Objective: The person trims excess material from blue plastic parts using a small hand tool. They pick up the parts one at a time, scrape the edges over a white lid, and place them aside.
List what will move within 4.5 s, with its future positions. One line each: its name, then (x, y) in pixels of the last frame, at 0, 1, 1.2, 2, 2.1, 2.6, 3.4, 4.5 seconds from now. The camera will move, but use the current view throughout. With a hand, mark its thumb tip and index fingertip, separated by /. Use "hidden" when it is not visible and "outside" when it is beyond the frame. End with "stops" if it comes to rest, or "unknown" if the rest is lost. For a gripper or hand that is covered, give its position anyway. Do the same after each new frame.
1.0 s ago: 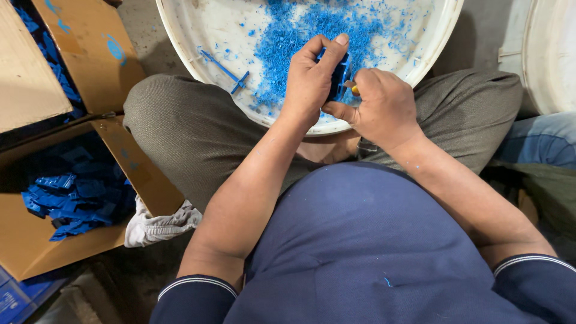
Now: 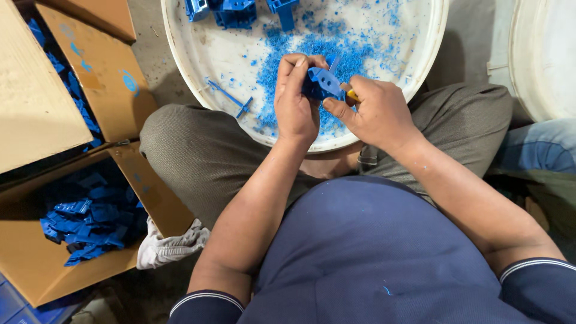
blue plastic part: (323, 84) (320, 89) (318, 94) (320, 93) (319, 94) (322, 95) (325, 99) hidden
small yellow-handled trimming knife: (352, 94) (352, 82) (335, 71) (347, 110) (350, 102) (343, 100) (344, 104) (330, 58)
left hand: (300, 62)/(306, 66) (304, 60)/(312, 66) (310, 60)/(314, 73) (311, 62)/(310, 77) (310, 60)/(309, 78) (315, 60)/(314, 78) (321, 65)/(319, 84) outside
right hand: (322, 107)/(355, 100) (353, 75)/(360, 83) (340, 67)/(352, 67) (329, 122)/(340, 108) (323, 124)/(339, 99) (316, 124)/(341, 100) (317, 130)/(343, 106) (322, 68)/(320, 57)

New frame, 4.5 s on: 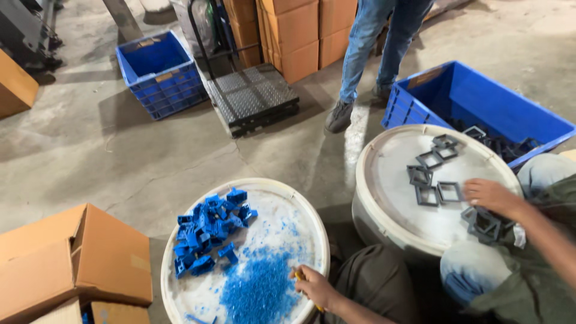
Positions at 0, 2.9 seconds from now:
right hand: (297, 285)/(293, 278) (283, 315)/(286, 315)

